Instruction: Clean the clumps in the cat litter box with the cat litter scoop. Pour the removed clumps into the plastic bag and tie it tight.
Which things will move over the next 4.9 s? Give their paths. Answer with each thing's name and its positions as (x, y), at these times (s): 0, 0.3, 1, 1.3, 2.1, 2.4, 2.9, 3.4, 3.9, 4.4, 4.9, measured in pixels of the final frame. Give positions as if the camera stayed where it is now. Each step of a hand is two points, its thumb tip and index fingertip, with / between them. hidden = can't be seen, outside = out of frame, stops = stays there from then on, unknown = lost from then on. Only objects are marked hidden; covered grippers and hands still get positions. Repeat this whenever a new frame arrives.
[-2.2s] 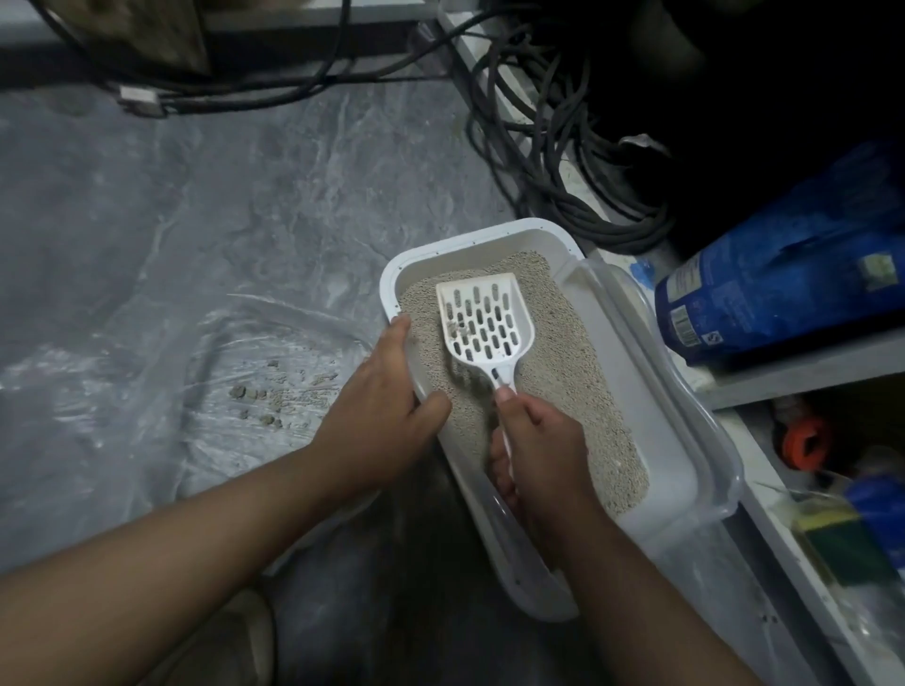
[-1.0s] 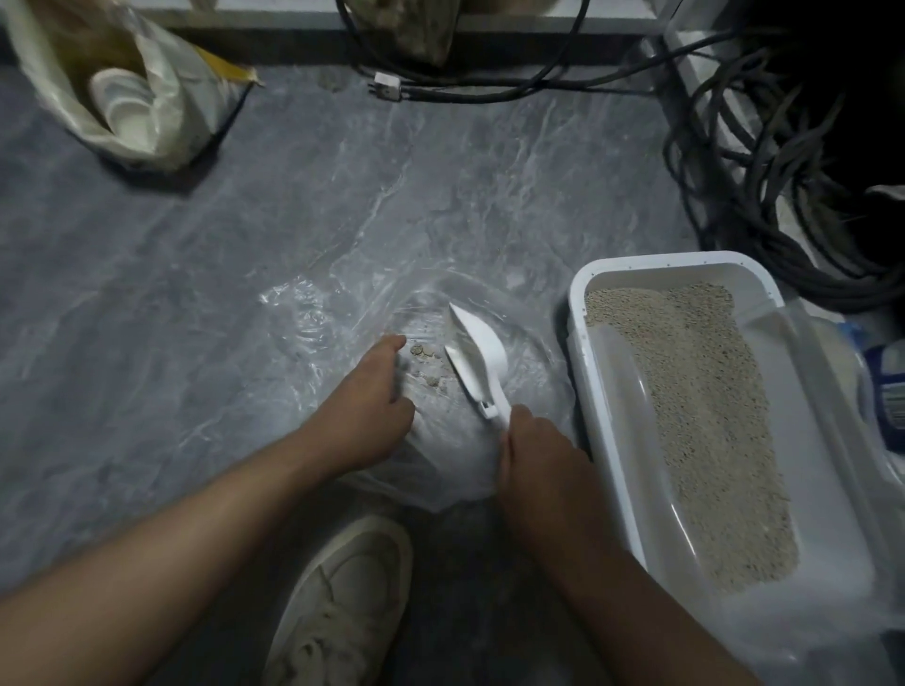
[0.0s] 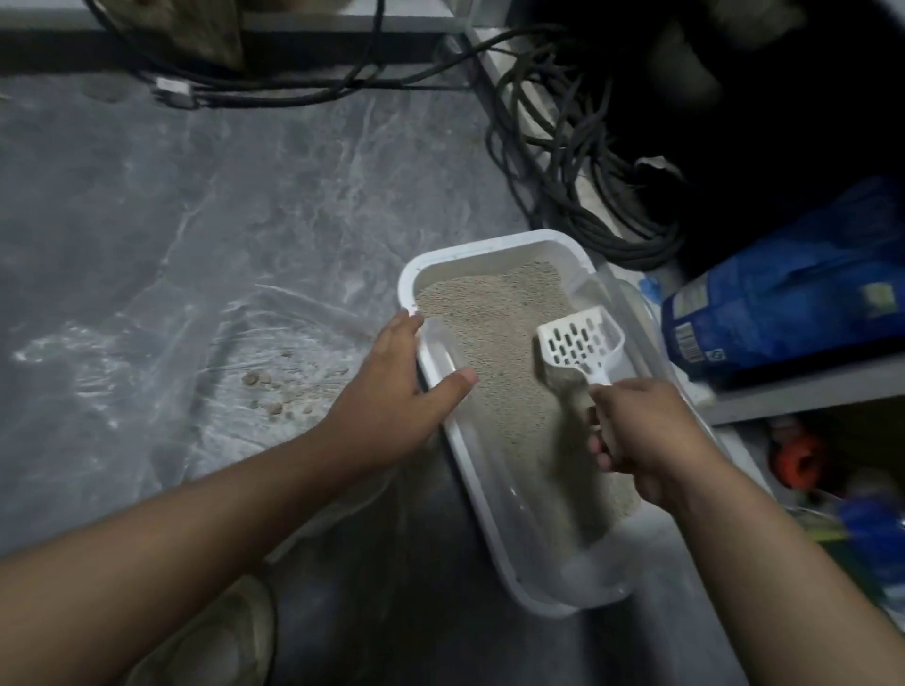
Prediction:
white slotted litter scoop: (591, 365) (563, 358) (544, 338) (551, 341) stops
clear plastic bag: (276, 396) (276, 396) (276, 396) (276, 396) (237, 415) (85, 312) hidden hidden hidden hidden hidden
left hand: (474, 368)/(432, 307) (479, 369)/(427, 302) (370, 388)/(347, 304) (209, 397)/(186, 334) (67, 418)/(61, 424) outside unknown
right hand: (591, 393)/(582, 403) (572, 369)/(559, 370) (547, 323)/(561, 339) (354, 373)/(357, 325) (320, 305)/(332, 307) (301, 150)/(297, 148) unknown

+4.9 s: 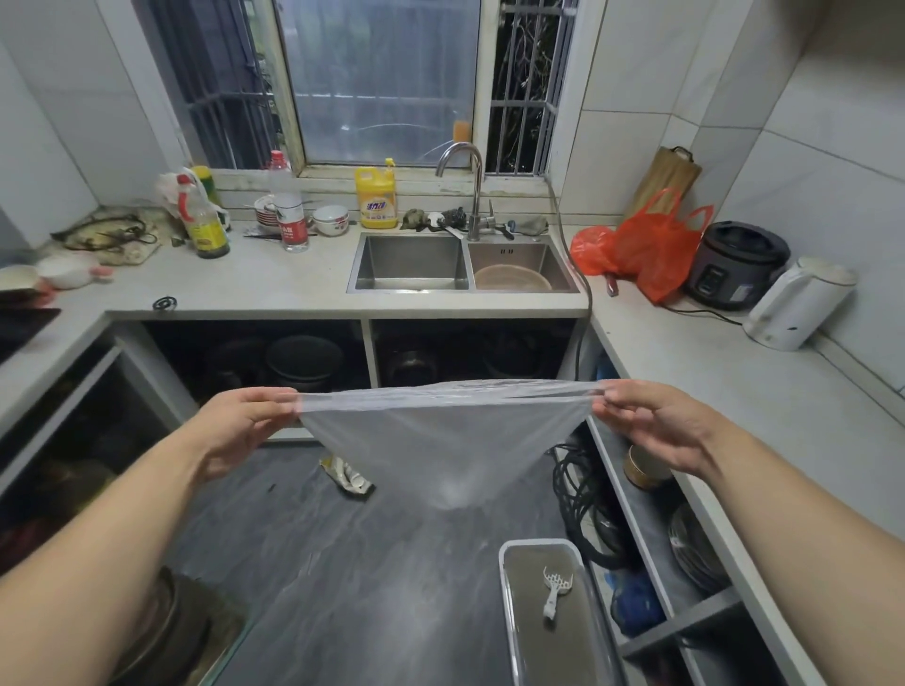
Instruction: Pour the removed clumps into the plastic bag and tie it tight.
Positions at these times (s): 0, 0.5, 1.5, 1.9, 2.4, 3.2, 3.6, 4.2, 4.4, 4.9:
clear plastic bag: (447, 438) (451, 395) (428, 381) (441, 386) (447, 322) (433, 365) (447, 349) (465, 381) (469, 367) (460, 314)
left hand: (294, 410)/(296, 397) (299, 351)/(301, 344) (388, 249)/(389, 251) (450, 240)/(461, 243) (317, 209)/(323, 204) (461, 227)/(470, 219) (470, 264)/(474, 252) (481, 353)/(468, 312) (480, 387)/(449, 358) (399, 221)/(392, 236)
right hand: (605, 397)/(593, 392) (618, 350)/(616, 346) (534, 265)/(530, 264) (484, 253)/(475, 254) (580, 241)/(577, 238) (463, 232)/(462, 238) (453, 258)/(439, 238) (495, 224)/(492, 229) (504, 224)/(504, 225) (568, 210)/(569, 207)

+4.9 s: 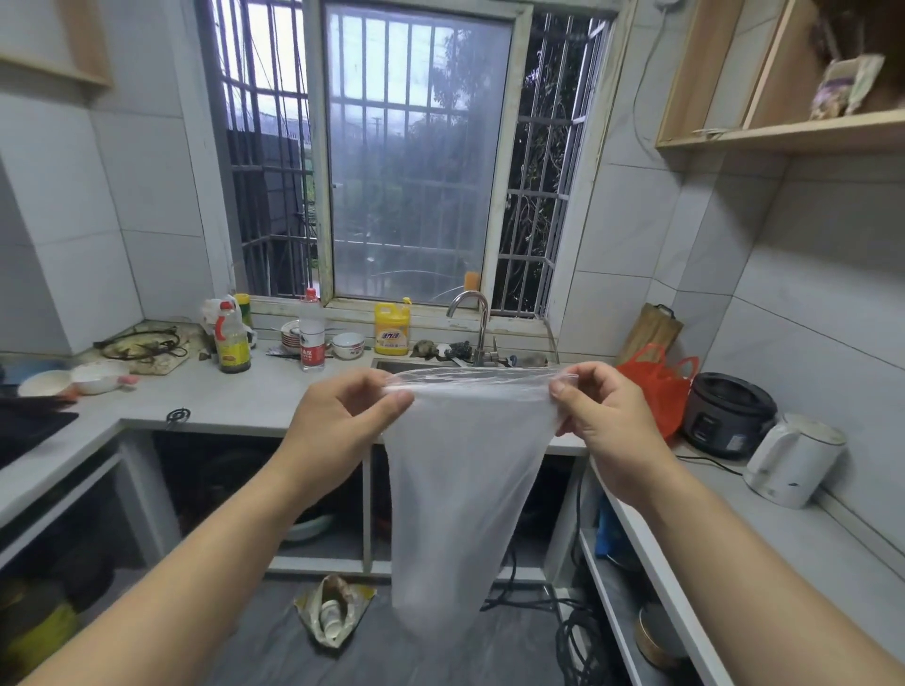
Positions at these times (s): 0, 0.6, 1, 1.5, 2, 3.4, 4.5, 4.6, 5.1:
clear plastic bag: (455, 488) (448, 440) (470, 459) (483, 491) (468, 501) (451, 585) (440, 534) (434, 534) (390, 550)
left hand: (411, 394)/(404, 402) (391, 307)/(385, 286) (438, 322)/(437, 296) (495, 338)/(473, 314) (458, 343)/(464, 343) (489, 418)/(450, 449) (470, 559)/(467, 530) (458, 553)/(457, 529) (406, 551)/(417, 566)
right hand: (553, 385)/(553, 383) (562, 317)/(550, 320) (520, 321)/(516, 319) (478, 319)/(471, 313) (469, 346)/(448, 338) (423, 552)/(427, 557) (390, 441)/(389, 463) (389, 435)/(392, 467) (352, 435)/(375, 478)

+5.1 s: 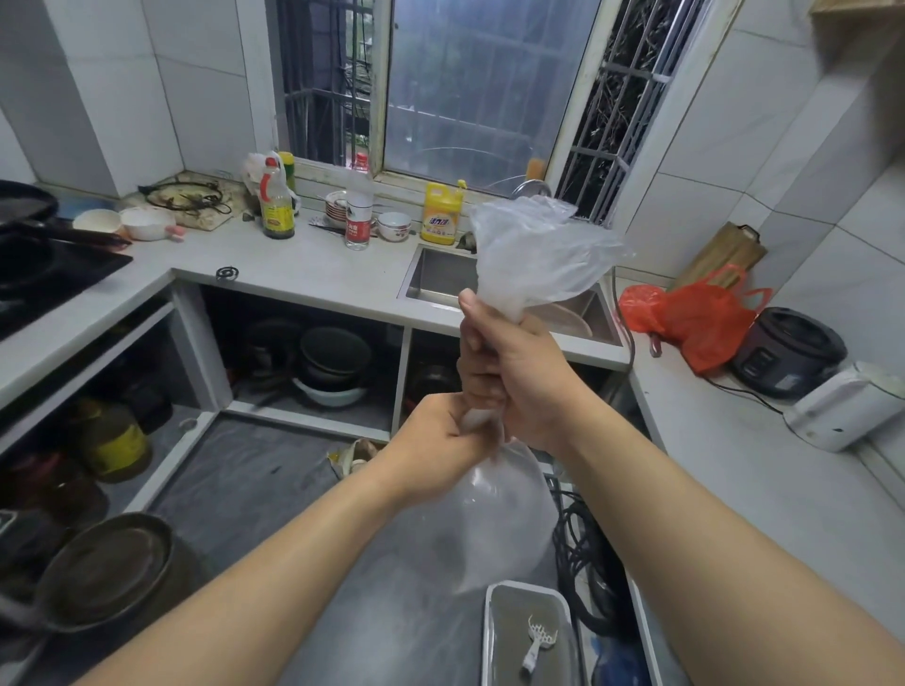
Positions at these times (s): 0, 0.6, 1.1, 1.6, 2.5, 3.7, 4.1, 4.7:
clear plastic bag: (488, 421) (376, 399) (257, 352) (196, 328) (301, 288) outside hidden hidden
left hand: (496, 426)/(505, 441) (395, 410)/(386, 426) (281, 374)/(289, 370) (289, 391)/(255, 330) (328, 374)/(324, 385) outside unknown
right hand: (462, 299)/(486, 348) (337, 287)/(366, 329) (217, 265)/(224, 309) (116, 234)/(130, 279) (255, 252)/(287, 272) outside unknown

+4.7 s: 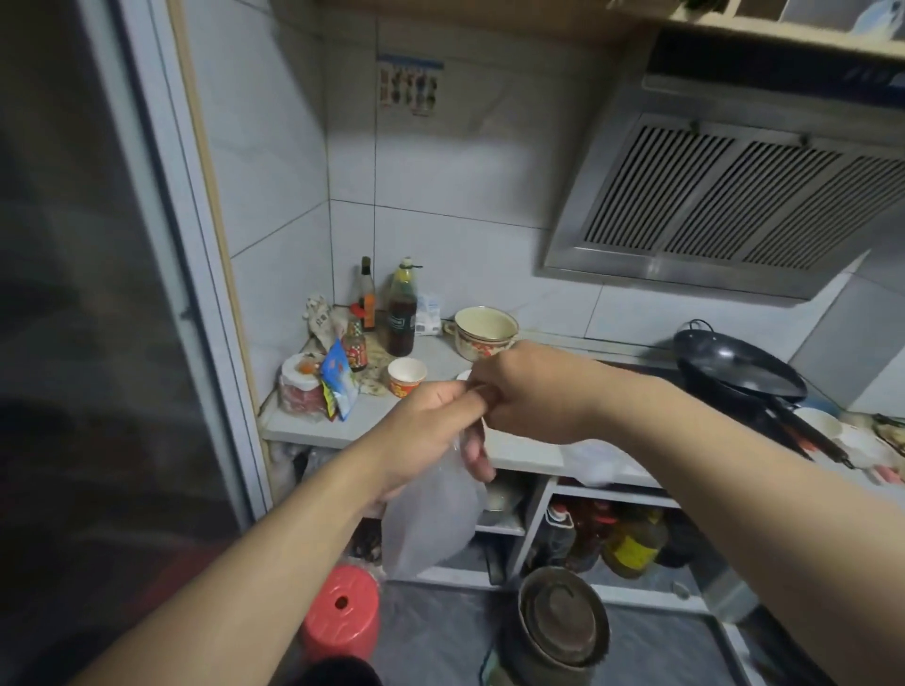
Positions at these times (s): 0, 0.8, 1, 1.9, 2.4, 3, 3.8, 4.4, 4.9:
clear plastic bag: (438, 488) (472, 446) (484, 446) (504, 425) (513, 430) (537, 436) (551, 439) (549, 454) (552, 451)
left hand: (495, 390)/(493, 431) (492, 369)/(501, 373) (545, 381)/(535, 366) (492, 334)/(486, 335) (498, 335)/(515, 340) (539, 350)/(540, 330) (543, 369)/(562, 347) (564, 365)/(557, 351) (568, 371)/(569, 354)
right hand: (491, 407)/(489, 406) (534, 322)/(545, 324) (525, 311)/(522, 308) (473, 361)/(513, 346) (506, 352)/(523, 366) (539, 359)/(540, 360) (558, 350)/(561, 347) (565, 362)/(553, 360) (564, 364)/(574, 369)

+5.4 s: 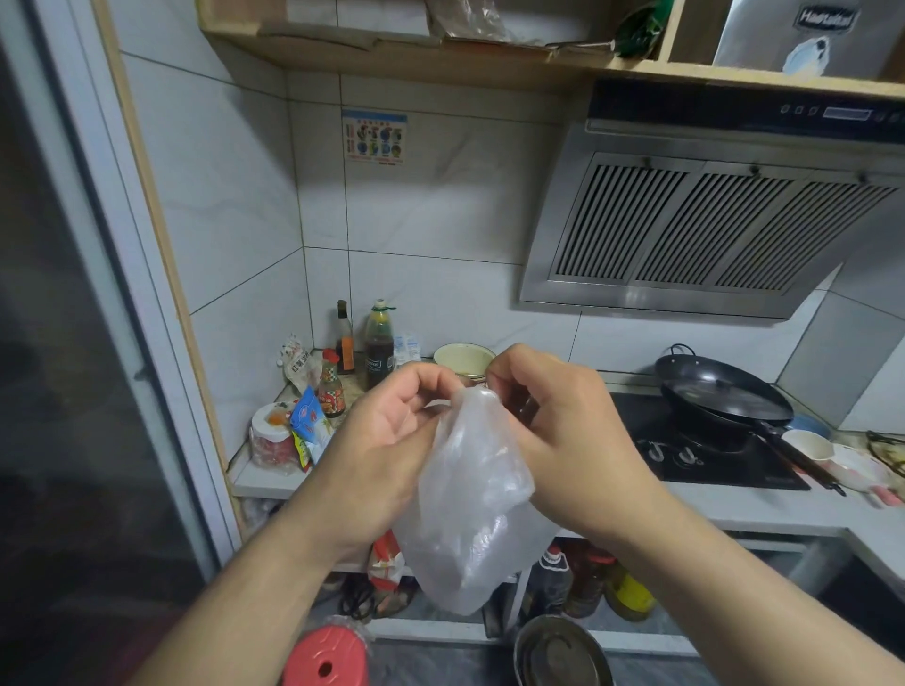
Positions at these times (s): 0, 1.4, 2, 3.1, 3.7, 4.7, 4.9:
clear plastic bag: (470, 502) (450, 509) (458, 530) (496, 538) (545, 519) (552, 530) (538, 532)
left hand: (480, 414)/(471, 401) (469, 447)/(469, 407) (490, 487)/(490, 430) (492, 384)/(495, 439) (533, 422)/(534, 410) (566, 473)/(557, 475) (559, 486)/(526, 479)
right hand: (469, 403)/(504, 415) (476, 424)/(487, 414) (485, 433)/(478, 433) (527, 391)/(521, 405) (555, 400)/(556, 422) (574, 436)/(567, 407) (549, 435)/(554, 448)

